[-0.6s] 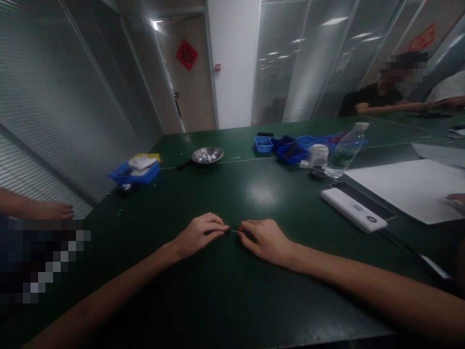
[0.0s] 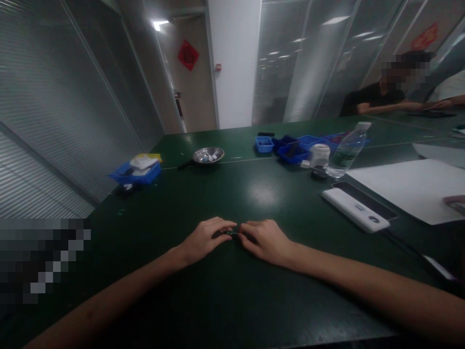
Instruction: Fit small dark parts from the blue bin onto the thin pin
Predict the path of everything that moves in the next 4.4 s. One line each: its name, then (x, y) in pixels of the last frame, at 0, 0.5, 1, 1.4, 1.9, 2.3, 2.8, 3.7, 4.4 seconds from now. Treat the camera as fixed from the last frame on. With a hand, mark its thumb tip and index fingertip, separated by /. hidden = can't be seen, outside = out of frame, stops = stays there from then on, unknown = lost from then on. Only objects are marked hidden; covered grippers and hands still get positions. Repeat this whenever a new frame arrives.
thin metal pin: (236, 233) (235, 231) (239, 224) (239, 224) (239, 226) stops
small black block: (226, 232) (226, 233) (226, 227) (230, 230) (174, 195) (164, 195) stops
left hand: (228, 239)/(237, 226) (227, 240)/(238, 226) (226, 234)/(233, 226) (227, 236)/(237, 234) (177, 198)/(180, 193) (160, 192)/(163, 188) (156, 196)/(155, 196) (161, 194)/(161, 194) (161, 194)/(161, 194)
right hand: (242, 238)/(242, 239) (243, 237)/(242, 237) (245, 228)/(243, 230) (246, 228)/(244, 230) (247, 230)/(245, 232) stops

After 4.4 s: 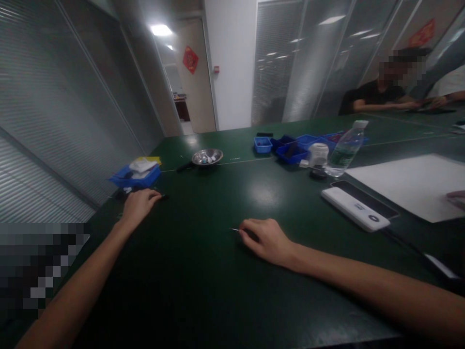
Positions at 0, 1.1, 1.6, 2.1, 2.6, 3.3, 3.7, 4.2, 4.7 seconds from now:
small black block: (163, 198) (163, 198) (163, 198) (163, 199) (198, 205) (225, 237) (224, 233) (225, 234) (226, 238)

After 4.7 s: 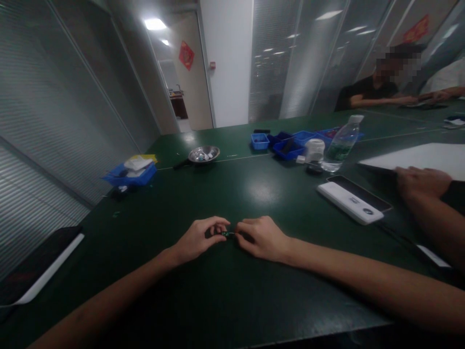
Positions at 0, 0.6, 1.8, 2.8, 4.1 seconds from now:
small black block: (222, 234) (223, 232) (222, 229) (157, 196) (157, 196)
left hand: (225, 239)/(230, 225) (227, 239)/(233, 227) (218, 235)/(226, 214) (141, 194)/(147, 179) (147, 191)/(150, 189)

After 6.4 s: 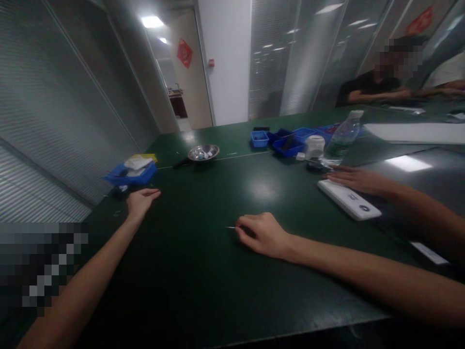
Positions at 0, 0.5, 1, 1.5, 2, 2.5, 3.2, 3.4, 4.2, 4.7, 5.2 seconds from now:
small black block: (157, 195) (157, 195) (157, 195) (164, 195) (172, 195) (180, 195) (222, 228) (223, 228) (228, 228) (174, 192) (159, 193)

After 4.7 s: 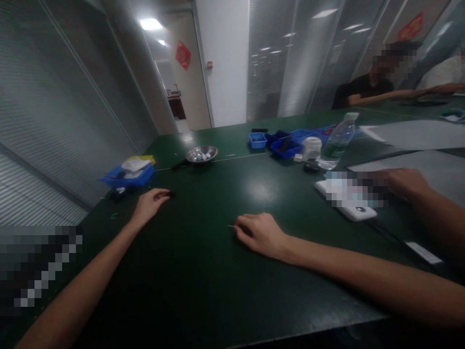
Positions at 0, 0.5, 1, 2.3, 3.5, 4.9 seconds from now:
small black block: (171, 194) (157, 195) (157, 195) (157, 195) hidden (221, 230)
left hand: (171, 198)/(170, 193) (154, 199)/(153, 192) (149, 196)/(148, 191) (156, 196)/(153, 193) (155, 200)/(157, 195) (221, 232)/(228, 217)

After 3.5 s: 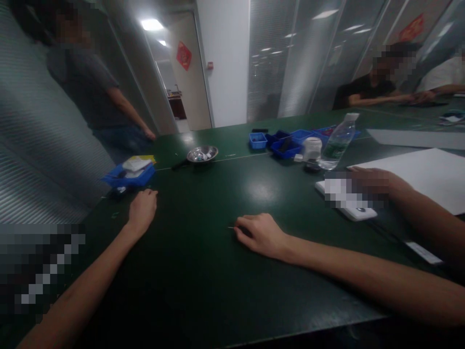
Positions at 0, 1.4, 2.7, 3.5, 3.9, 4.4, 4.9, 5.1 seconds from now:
small black block: hidden (221, 229) (189, 202) (152, 193) stops
left hand: (156, 200)/(158, 195) (221, 231)/(228, 217) (183, 205)/(188, 202) (141, 202)/(137, 202) (137, 205)/(134, 204) unknown

